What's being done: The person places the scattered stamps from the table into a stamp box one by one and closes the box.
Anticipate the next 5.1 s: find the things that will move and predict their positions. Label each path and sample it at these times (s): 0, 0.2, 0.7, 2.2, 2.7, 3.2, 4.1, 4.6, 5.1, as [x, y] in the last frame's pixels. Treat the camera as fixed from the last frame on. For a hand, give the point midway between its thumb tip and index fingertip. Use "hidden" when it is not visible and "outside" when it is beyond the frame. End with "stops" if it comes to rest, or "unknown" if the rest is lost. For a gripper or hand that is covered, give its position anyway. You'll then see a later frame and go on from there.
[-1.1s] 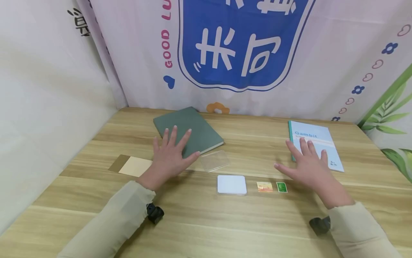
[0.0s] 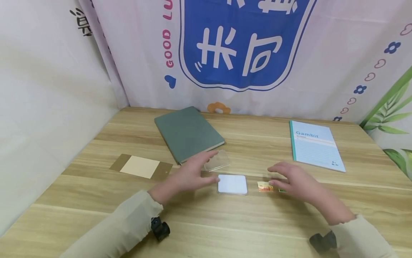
orange stamp: [265, 186] [265, 186] [265, 186] [264, 186] [259, 182] [250, 181] [230, 184] [226, 184] [226, 184]
left hand: [213, 164] [216, 173] [218, 180] [217, 185] stops
right hand: [263, 176] [261, 181] [261, 183] [262, 183] [258, 179] [248, 178] [229, 180] [225, 181] [223, 181]

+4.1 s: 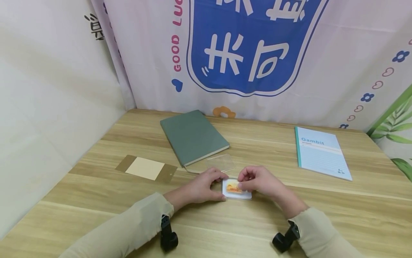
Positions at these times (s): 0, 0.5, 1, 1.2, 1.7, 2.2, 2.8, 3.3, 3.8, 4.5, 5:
right hand: [233, 183] [229, 184] [228, 185] [228, 185] [227, 185] [228, 181] [245, 178] [260, 181] [276, 186] [282, 191] [283, 192]

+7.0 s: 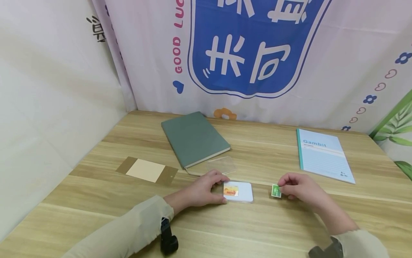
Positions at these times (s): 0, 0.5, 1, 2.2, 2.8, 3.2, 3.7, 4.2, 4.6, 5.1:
green stamp: [276, 191] [261, 189] [251, 188] [246, 191] stops
left hand: [223, 191] [223, 191] [223, 191] [224, 190] [223, 189] [216, 168] [209, 167] stops
right hand: [272, 187] [258, 185] [247, 184] [242, 187] [243, 181] [237, 165] [227, 162] [223, 163] stops

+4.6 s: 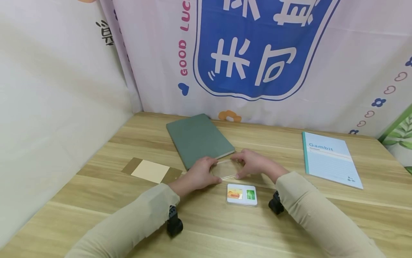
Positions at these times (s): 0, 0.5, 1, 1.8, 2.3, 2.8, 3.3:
clear plastic box lid: [226, 169] [227, 169] [233, 171] [242, 187] [243, 194] stops
left hand: [214, 170] [216, 169] [221, 170] [227, 181] [228, 189] [229, 190] [229, 192]
right hand: [227, 167] [229, 166] [236, 168] [245, 183] [247, 191] [246, 193] [244, 196]

